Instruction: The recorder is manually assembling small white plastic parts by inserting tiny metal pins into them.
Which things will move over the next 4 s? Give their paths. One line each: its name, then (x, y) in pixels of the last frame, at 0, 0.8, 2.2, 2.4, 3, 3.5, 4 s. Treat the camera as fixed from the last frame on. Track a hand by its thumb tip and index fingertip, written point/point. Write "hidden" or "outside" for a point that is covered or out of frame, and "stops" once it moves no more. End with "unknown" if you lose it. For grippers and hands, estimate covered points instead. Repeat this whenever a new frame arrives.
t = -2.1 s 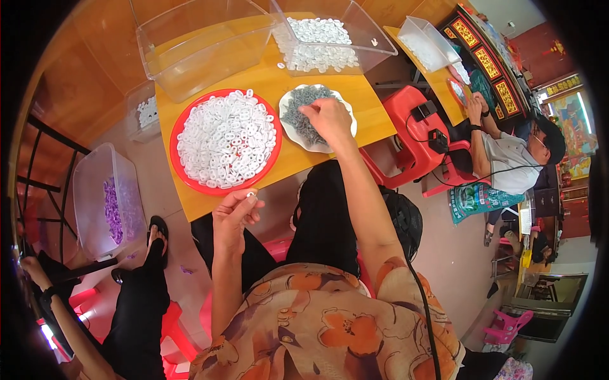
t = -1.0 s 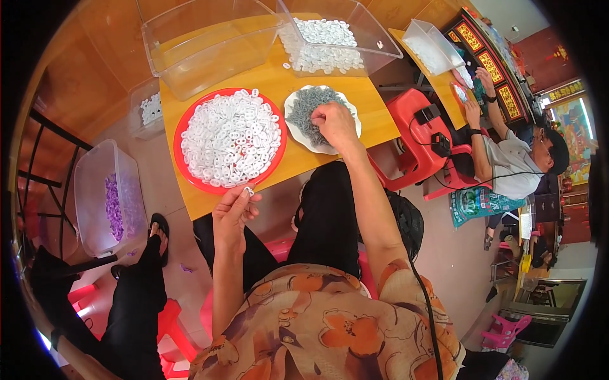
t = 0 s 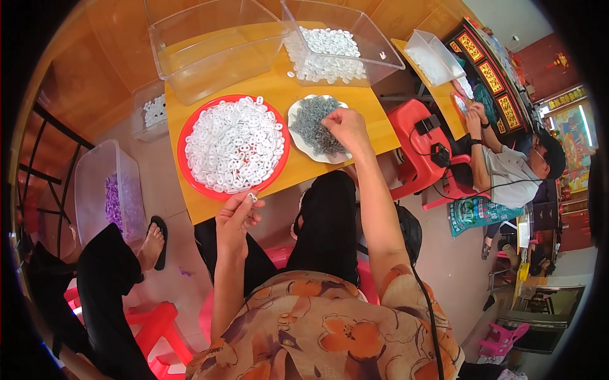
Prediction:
small white plastic part: (252, 198) (244, 195) (238, 195) (242, 197) stops
tiny grey metal pin: hidden hidden hidden (254, 190) (242, 195) stops
left hand: (248, 205)/(255, 200) (240, 202)/(246, 198) (236, 203)/(241, 200) (238, 205)/(243, 202) (238, 206)/(242, 198) (241, 206)/(243, 199) (243, 207)/(244, 199)
right hand: (325, 129)/(330, 129) (295, 105)/(300, 93) (264, 176)/(268, 176) (262, 199)/(265, 199) (253, 202)/(251, 194) (254, 201)/(252, 192) (252, 202)/(257, 190)

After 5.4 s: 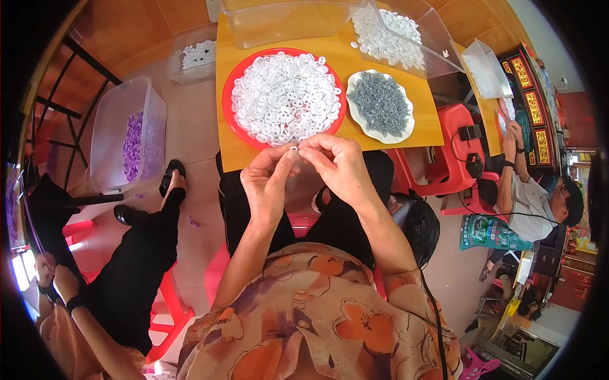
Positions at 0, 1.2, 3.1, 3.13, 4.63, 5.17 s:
small white plastic part: (294, 150) (288, 147) (295, 152) (295, 152) (305, 152) (319, 166)
small white plastic part: hidden (299, 96) (313, 149) (312, 150) (308, 150) (320, 165)
left hand: (292, 161)/(294, 153) (283, 158)/(287, 152) (293, 162)/(296, 157) (293, 162)/(296, 157) (303, 166)/(304, 161) (310, 177)/(313, 169)
right hand: (304, 158)/(302, 156) (302, 109)/(305, 105) (317, 159)/(308, 148) (318, 159)/(309, 147) (316, 162)/(309, 149) (350, 168)/(347, 152)

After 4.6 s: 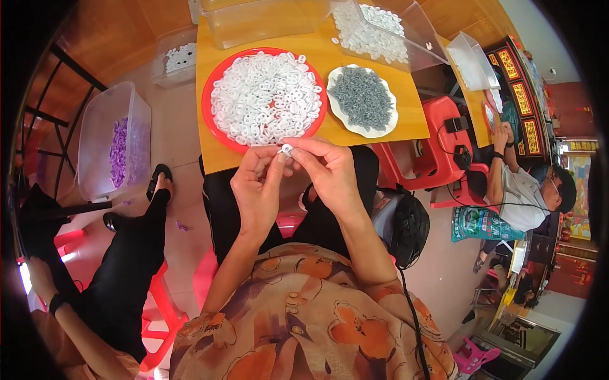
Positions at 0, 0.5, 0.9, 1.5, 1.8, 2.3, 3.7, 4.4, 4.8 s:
white scalloped plate of grey pins: (362, 101) (362, 101) (362, 101) (362, 101) (362, 101) (362, 101) (362, 101) (365, 106) (371, 110)
small white plastic part: (285, 151) (300, 165) (308, 165) (310, 172) (293, 183) (259, 159) hidden hidden hidden
small white plastic part: (287, 148) (301, 164) (309, 164) (311, 171) (294, 182) (260, 158) hidden hidden hidden
left hand: (283, 164)/(283, 160) (291, 176)/(294, 168) (298, 175)/(300, 167) (293, 182)/(296, 172) (280, 190)/(293, 176) (251, 168)/(268, 170) (351, 171)/(344, 169) (358, 76)/(352, 73) (347, 87)/(348, 81)
right hand: (296, 161)/(288, 147) (331, 166)/(328, 149) (419, 147)/(417, 142) (325, 188)/(323, 189) (311, 198)/(306, 209) (269, 164)/(270, 186) (370, 196)/(366, 194) (363, 192)/(365, 194) (397, 146)/(391, 152)

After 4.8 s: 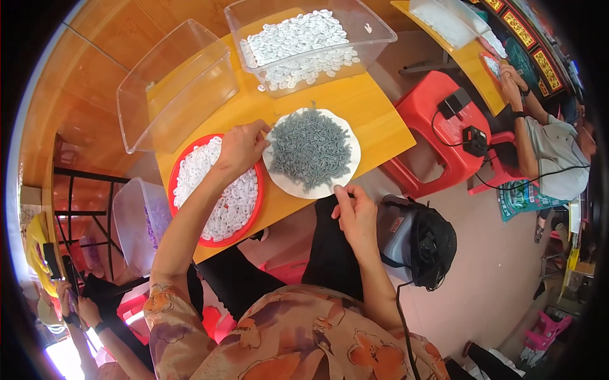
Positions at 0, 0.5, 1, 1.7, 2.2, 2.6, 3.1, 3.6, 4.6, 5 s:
white scalloped plate of grey pins: (311, 153) (319, 160) (323, 160) (328, 160) (330, 161) (329, 160) (327, 161) (328, 160) (322, 159) (321, 159)
left hand: (265, 150)/(266, 140) (306, 114)/(312, 107) (313, 110)/(312, 108) (331, 132)/(331, 130) (354, 91)/(354, 87) (349, 84)/(355, 81) (348, 94)/(343, 92) (337, 89)/(336, 89) (322, 133)/(322, 124) (332, 175)/(325, 140)
right hand: (339, 197)/(339, 202) (356, 184)/(353, 191) (361, 186)/(358, 191) (367, 191)/(357, 199) (371, 194)/(366, 207) (370, 193)/(366, 204) (369, 194)/(365, 208) (377, 190)/(366, 206) (358, 199)/(352, 201) (357, 200)/(348, 196)

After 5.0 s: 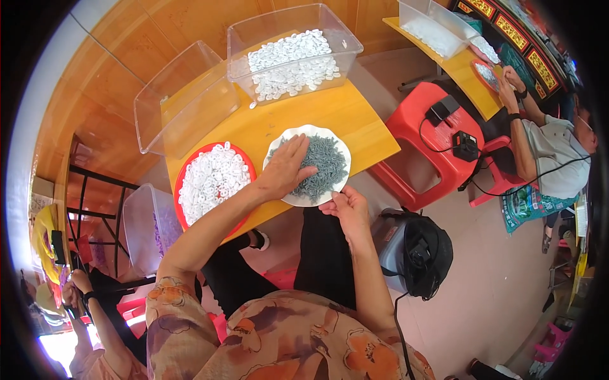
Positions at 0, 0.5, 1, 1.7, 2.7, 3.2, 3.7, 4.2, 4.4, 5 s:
left hand: (312, 176)/(306, 146) (263, 132)/(260, 126) (275, 131)/(271, 131) (273, 136)/(273, 129) (271, 138)/(269, 138) (270, 123)/(267, 120) (258, 229)/(263, 231) (219, 282)/(230, 287) (198, 246)/(201, 246) (202, 225)/(201, 218)
right hand: (334, 198)/(327, 195) (335, 197)/(330, 191) (331, 198)/(327, 191) (339, 197)/(340, 186) (345, 195)/(349, 184) (343, 196)/(346, 185) (277, 235)/(273, 221) (228, 283)/(222, 279) (234, 274)/(230, 270) (250, 273)/(248, 271)

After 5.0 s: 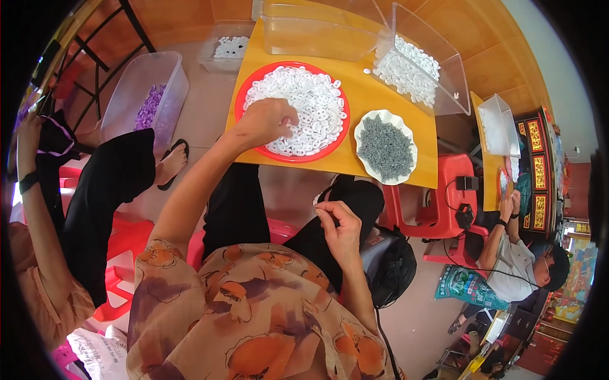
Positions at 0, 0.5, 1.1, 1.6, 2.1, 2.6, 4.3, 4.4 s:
small white plastic part: hidden hidden hidden hidden (325, 150) (329, 172) stops
left hand: (286, 138)/(290, 131) (285, 131)/(286, 127) (287, 150)/(288, 147) (288, 149)/(281, 148) (318, 161)/(319, 156) (322, 177)/(325, 171) (321, 180)/(324, 172) (320, 181)/(323, 175)
right hand: (323, 217)/(322, 214) (307, 216)/(307, 212) (298, 214)/(298, 210) (304, 214)/(304, 210) (332, 195)/(330, 190) (335, 184)/(334, 177) stops

